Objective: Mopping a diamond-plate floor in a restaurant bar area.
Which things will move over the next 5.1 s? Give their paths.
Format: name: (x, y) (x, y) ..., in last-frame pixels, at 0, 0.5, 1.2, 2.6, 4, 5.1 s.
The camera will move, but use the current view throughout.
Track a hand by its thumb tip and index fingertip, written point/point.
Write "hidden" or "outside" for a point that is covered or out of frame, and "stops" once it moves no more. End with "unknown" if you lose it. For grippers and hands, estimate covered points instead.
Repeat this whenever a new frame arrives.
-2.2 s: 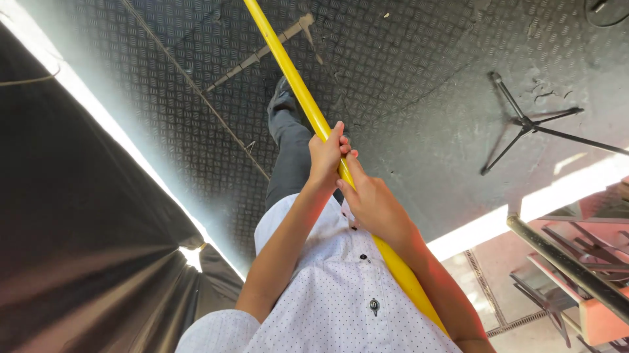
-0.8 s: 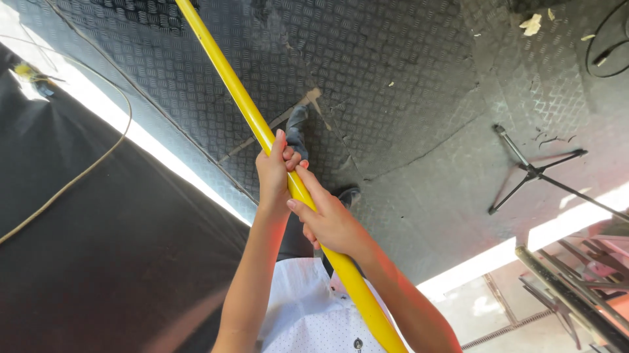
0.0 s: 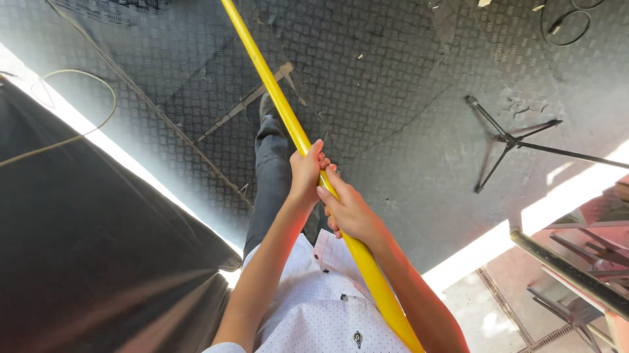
yellow-handled string mop: (302, 143) outside outside outside outside outside
left hand: (319, 141)/(317, 154) outside/(251, 12) outside outside outside outside
right hand: (320, 191)/(327, 163) (247, 20)/(260, 5) outside outside outside outside

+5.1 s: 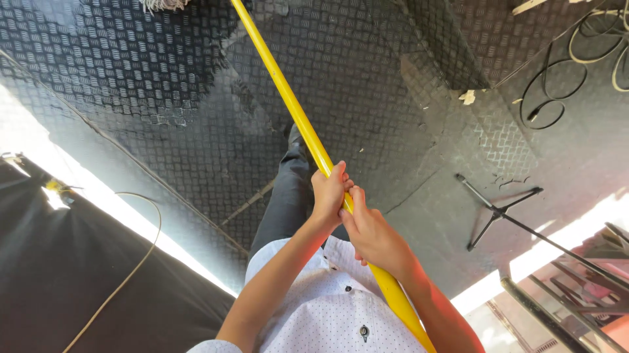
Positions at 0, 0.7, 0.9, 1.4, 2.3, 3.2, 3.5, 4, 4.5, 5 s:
yellow-handled string mop: (324, 163) (317, 149) (302, 111) (323, 130) (298, 93) (295, 76) (323, 149) (344, 192) (341, 133) outside
left hand: (342, 162)/(339, 173) (330, 145)/(329, 154) (316, 109)/(313, 119) (335, 127)/(334, 136) (314, 96)/(311, 107) (310, 75)/(307, 87) (334, 145)/(331, 154) (355, 188)/(352, 195) (354, 130)/(351, 139) outside/(309, 8)
right hand: (343, 212)/(347, 193) (335, 190)/(340, 169) (320, 149)/(326, 132) (345, 173)/(349, 149) (314, 131)/(324, 113) (311, 114)/(320, 92) (340, 192)/(346, 168) (360, 237)/(364, 213) (356, 173)/(361, 150) (306, 17)/(317, 3)

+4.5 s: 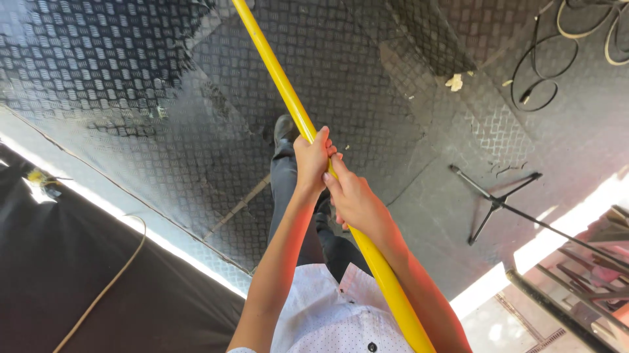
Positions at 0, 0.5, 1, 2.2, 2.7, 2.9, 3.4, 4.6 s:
yellow-handled string mop: (309, 131) outside outside outside (250, 112) (273, 155) (274, 148) (202, 74)
left hand: (325, 127)/(323, 137) outside outside outside (273, 114)/(271, 120) (292, 153)/(288, 162) (293, 149)/(290, 159) (229, 84)/(222, 94)
right hand: (326, 176)/(332, 150) outside outside outside (258, 163)/(267, 140) (280, 208)/(292, 184) (283, 199)/(292, 177) (195, 131)/(225, 108)

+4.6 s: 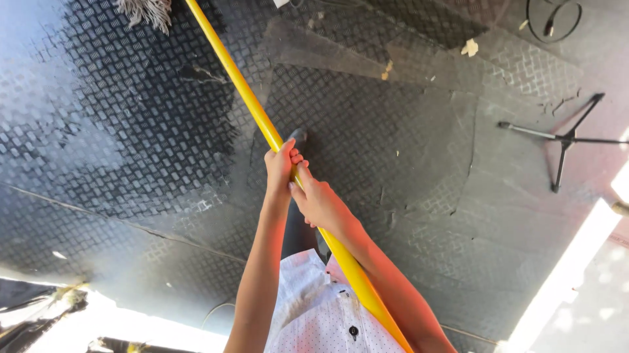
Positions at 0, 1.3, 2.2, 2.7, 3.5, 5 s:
yellow-handled string mop: (275, 141) (336, 325) (377, 313) (372, 273) (437, 335) (488, 274)
left hand: (291, 139)/(289, 149) (345, 311)/(341, 317) (386, 303)/(384, 313) (378, 261)/(377, 269) (441, 323)/(438, 330) (491, 262)/(489, 270)
right hand: (291, 185)/(302, 159) outside/(352, 349) outside/(398, 331) (394, 321)/(392, 295) outside (524, 318)/(515, 288)

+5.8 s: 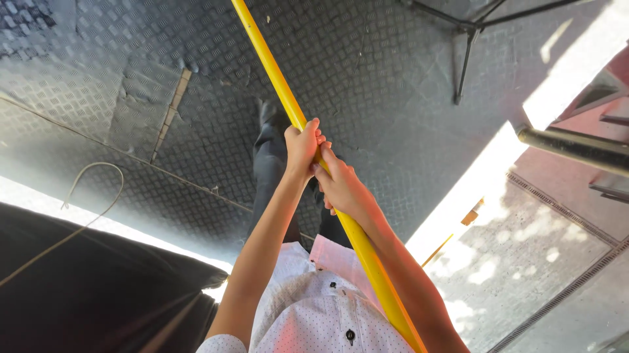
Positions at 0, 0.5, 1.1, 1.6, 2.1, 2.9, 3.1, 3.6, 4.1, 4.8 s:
yellow-handled string mop: (299, 121) outside outside (368, 107) (394, 124) (371, 65) (392, 107) (431, 185) (410, 154) (395, 138)
left hand: (315, 118)/(312, 131) outside outside (378, 103)/(374, 114) (405, 120)/(402, 134) (382, 68)/(377, 82) (399, 104)/(396, 117) (438, 177)/(433, 187) (419, 152)/(415, 164) (409, 132)/(404, 146)
right hand: (315, 166)/(320, 139) outside outside (395, 154)/(390, 135) (420, 171)/(415, 147) (397, 114)/(395, 92) (418, 153)/(416, 128) (456, 232)/(448, 214) (432, 201)/(427, 181) (415, 190)/(418, 159)

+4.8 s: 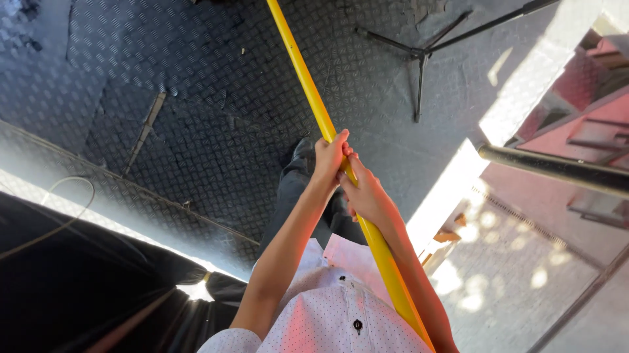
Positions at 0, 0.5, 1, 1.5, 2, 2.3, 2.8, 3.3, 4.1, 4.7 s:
yellow-handled string mop: (328, 132) (337, 217) (315, 202) (244, 88) outside outside (285, 1) (329, 47) (400, 146) (345, 109)
left hand: (345, 130)/(342, 143) (351, 200)/(350, 214) (330, 189)/(331, 201) (265, 82)/(267, 95) outside outside outside/(304, 12) (338, 45)/(340, 61) (398, 128)/(403, 141) (350, 92)/(355, 101)
right hand: (342, 177)/(348, 151) (360, 266)/(355, 242) (337, 241)/(336, 216) (264, 111)/(265, 94) outside outside (320, 11)/(311, 4) (369, 64)/(360, 45) (459, 162)/(430, 145) (395, 108)/(368, 98)

